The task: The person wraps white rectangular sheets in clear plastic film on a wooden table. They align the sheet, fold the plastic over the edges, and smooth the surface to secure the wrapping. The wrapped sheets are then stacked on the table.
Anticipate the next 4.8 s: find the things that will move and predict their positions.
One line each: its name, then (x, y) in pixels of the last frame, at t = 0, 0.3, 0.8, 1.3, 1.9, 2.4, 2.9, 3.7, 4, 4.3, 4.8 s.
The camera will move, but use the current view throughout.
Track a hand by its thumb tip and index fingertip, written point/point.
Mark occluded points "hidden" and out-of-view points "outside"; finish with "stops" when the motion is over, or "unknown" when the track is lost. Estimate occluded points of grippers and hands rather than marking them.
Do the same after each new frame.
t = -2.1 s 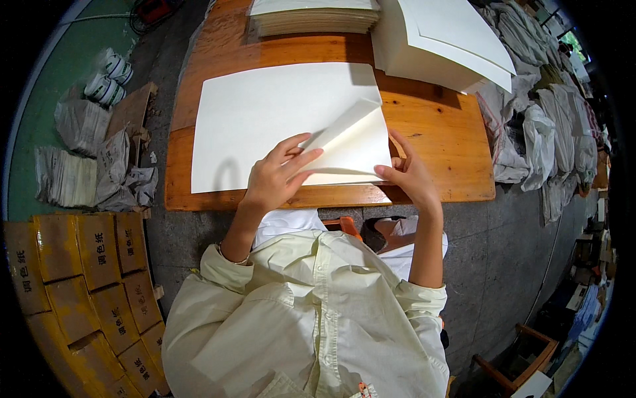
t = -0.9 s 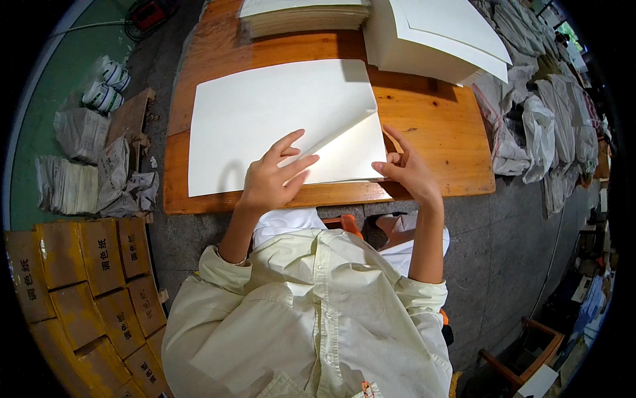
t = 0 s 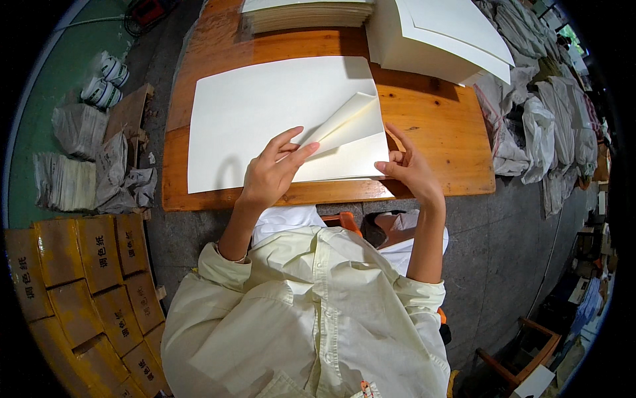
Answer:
bundle of white paper sheets: (285, 117) (286, 117) (286, 118) (286, 118) (286, 118) (287, 118) (287, 117) (276, 115) (283, 117) (321, 90) (303, 60)
left hand: (300, 159)/(315, 145) (300, 159)/(315, 145) (309, 168)/(320, 152) (304, 165)/(317, 149) (298, 162)/(317, 152) (308, 175)/(320, 158) (310, 175)/(321, 161) (301, 158)/(310, 142) (279, 159)/(256, 119) (186, 97)/(177, 86) (187, 93)/(193, 85)
right hand: (377, 167)/(386, 129) (377, 167)/(386, 129) (374, 162)/(385, 129) (375, 162)/(388, 127) (373, 164)/(387, 128) (371, 165)/(387, 129) (374, 166)/(387, 129) (403, 104)/(370, 117) (371, 106)/(372, 89) (404, 164)/(397, 146) (440, 165)/(443, 146)

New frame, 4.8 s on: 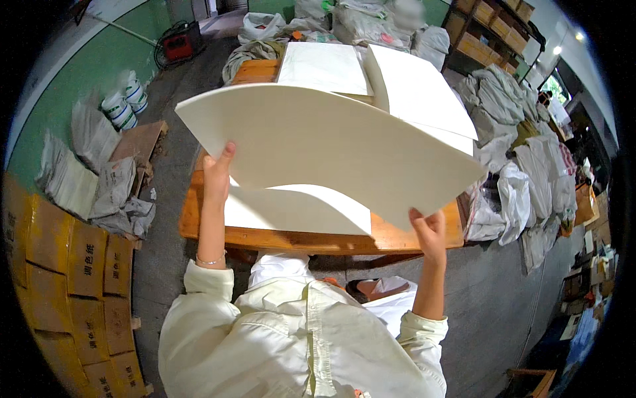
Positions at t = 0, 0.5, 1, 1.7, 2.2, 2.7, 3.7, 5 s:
bundle of white paper sheets: (323, 139) (325, 159) (344, 188) (362, 227) (390, 236) (427, 256) (441, 275) (437, 286)
clear plastic sleeve: hidden hidden hidden (227, 106) (274, 95) (276, 179) (298, 189) (299, 188)
left hand: (233, 143)/(234, 138) (234, 162)/(236, 148) (212, 135)/(216, 136) (191, 102)/(185, 113) (260, 168)/(252, 167) (299, 244)/(291, 236) (312, 193)/(318, 171) (330, 247)/(330, 243)
right hand: (411, 217)/(413, 204) (398, 200)/(400, 182) (418, 225)/(420, 213) (422, 265)/(421, 258) (437, 279)/(435, 273) (461, 305)/(454, 299) (469, 327)/(459, 321) (465, 340)/(455, 335)

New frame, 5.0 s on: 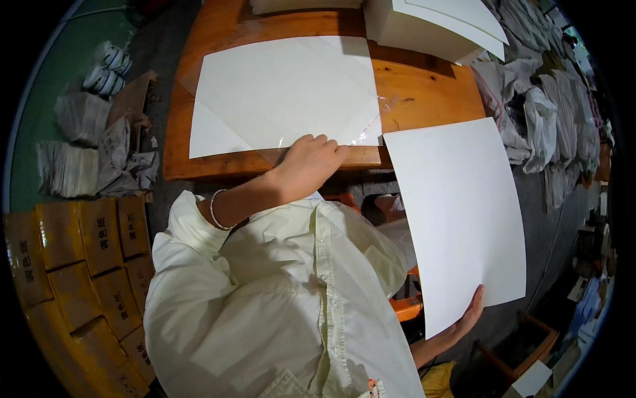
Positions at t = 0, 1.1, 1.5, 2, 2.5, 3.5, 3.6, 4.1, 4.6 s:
bundle of white paper sheets: (461, 214) (444, 207) (443, 208) (437, 203) (412, 194) (393, 182) (392, 182) (389, 176) (388, 172)
clear plastic sleeve: (283, 98) (285, 96) (286, 96) (286, 97) (286, 98) (281, 84) (279, 85) (274, 89) (278, 92)
left hand: (330, 166)/(330, 160) (324, 137)/(315, 146) (324, 139)/(316, 146) (332, 134)/(323, 144) (340, 151)/(324, 155) (354, 95)/(356, 81) (353, 87)/(355, 78) (369, 75)/(371, 66) (375, 80)/(380, 70)
right hand: (486, 287)/(476, 277) (481, 295)/(470, 288) (482, 298)/(470, 290) (476, 293)/(466, 286) (456, 258)/(450, 250) (439, 238)/(434, 229) (438, 236)/(433, 231) (437, 231)/(434, 225) (435, 228)/(433, 219)

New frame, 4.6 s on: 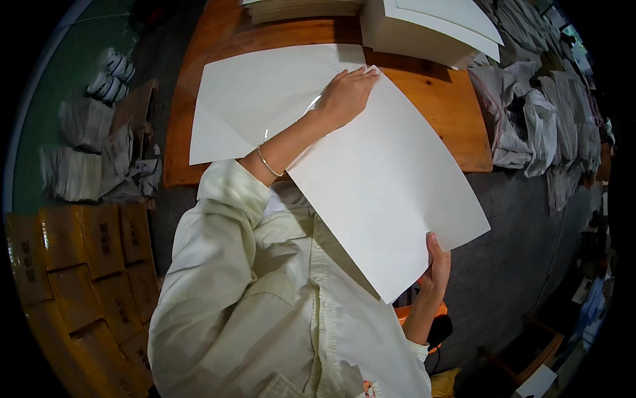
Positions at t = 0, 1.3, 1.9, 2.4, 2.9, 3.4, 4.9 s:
bundle of white paper sheets: (386, 177) (394, 182) (407, 175) (406, 173) (405, 174) (387, 172) (362, 163)
left hand: (371, 86)/(376, 76) (367, 84)/(372, 80) (368, 88)/(371, 87) (365, 83)/(366, 83) (367, 80)/(365, 80) (351, 97)/(352, 88) (294, 162)/(289, 156)
right hand: (433, 233)/(432, 223) (452, 228)/(453, 219) (474, 209)/(474, 199) (471, 207)/(472, 196) (471, 208)/(472, 198) (452, 210)/(448, 204) (434, 214)/(426, 208)

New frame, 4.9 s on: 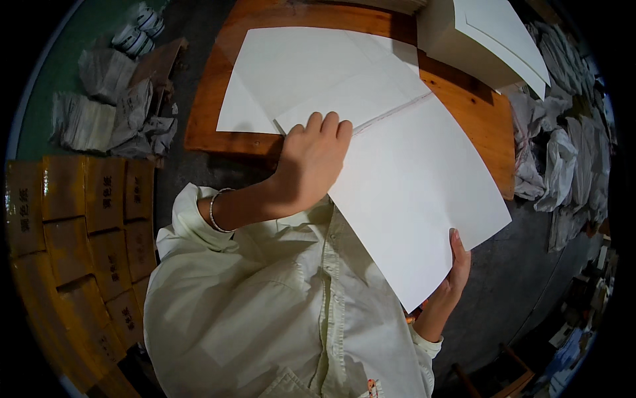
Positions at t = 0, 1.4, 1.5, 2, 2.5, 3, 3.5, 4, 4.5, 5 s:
bundle of white paper sheets: (396, 164) (356, 142) (355, 138) (345, 105) (365, 99) (361, 87) (361, 87) (360, 83) (321, 55) (345, 91)
clear plastic sleeve: (326, 88) (335, 111) (335, 111) (340, 101) (365, 102) (361, 92) (363, 95) (359, 89) (323, 57) (344, 94)
left hand: (333, 150)/(330, 142) (417, 156)/(417, 151) (420, 161)/(419, 156) (417, 188)/(418, 179) (411, 208)/(416, 202) (273, 187)/(271, 195) (295, 188)/(287, 193) (299, 139)/(309, 136) (299, 90)/(258, 42) (276, 179)/(280, 186)
right hand: (455, 231)/(447, 222) (417, 201)/(414, 189) (415, 197)/(413, 184) (395, 188)/(381, 177) (383, 168)/(371, 153) (360, 210)/(349, 198) (331, 201)/(325, 197) (376, 178)/(376, 139) (438, 123)/(431, 114) (365, 173)/(358, 160)

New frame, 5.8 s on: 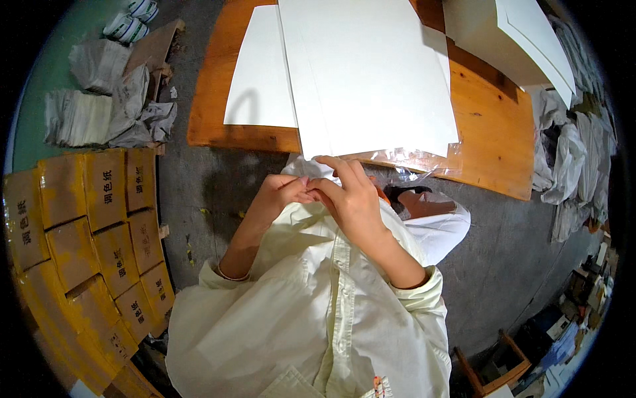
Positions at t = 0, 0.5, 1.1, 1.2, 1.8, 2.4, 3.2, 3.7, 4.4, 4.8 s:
bundle of white paper sheets: (366, 72) (367, 72) (363, 73) (363, 73) (360, 65) (388, 61) (388, 57) (389, 59) (390, 52) (390, 52)
clear plastic sleeve: (366, 78) (366, 79) (363, 78) (363, 78) (360, 68) (388, 63) (388, 57) (389, 59) (390, 52) (390, 52)
left hand: (306, 177)/(316, 191) (292, 169)/(302, 179) (270, 166)/(263, 142) (279, 162)/(277, 142) (285, 161)/(285, 155) (304, 132)/(305, 130) (309, 107)/(304, 108) (305, 101)/(305, 93) (370, 128)/(370, 110) (388, 126)/(388, 92)
right hand: (321, 195)/(321, 185) (344, 222)/(347, 214) (510, 235)/(531, 233) (475, 197)/(499, 178) (442, 164)/(442, 157) (459, 161)/(456, 159) (458, 139)/(460, 138) (457, 137)/(469, 136) (454, 138)/(456, 133) (427, 130)/(453, 114)

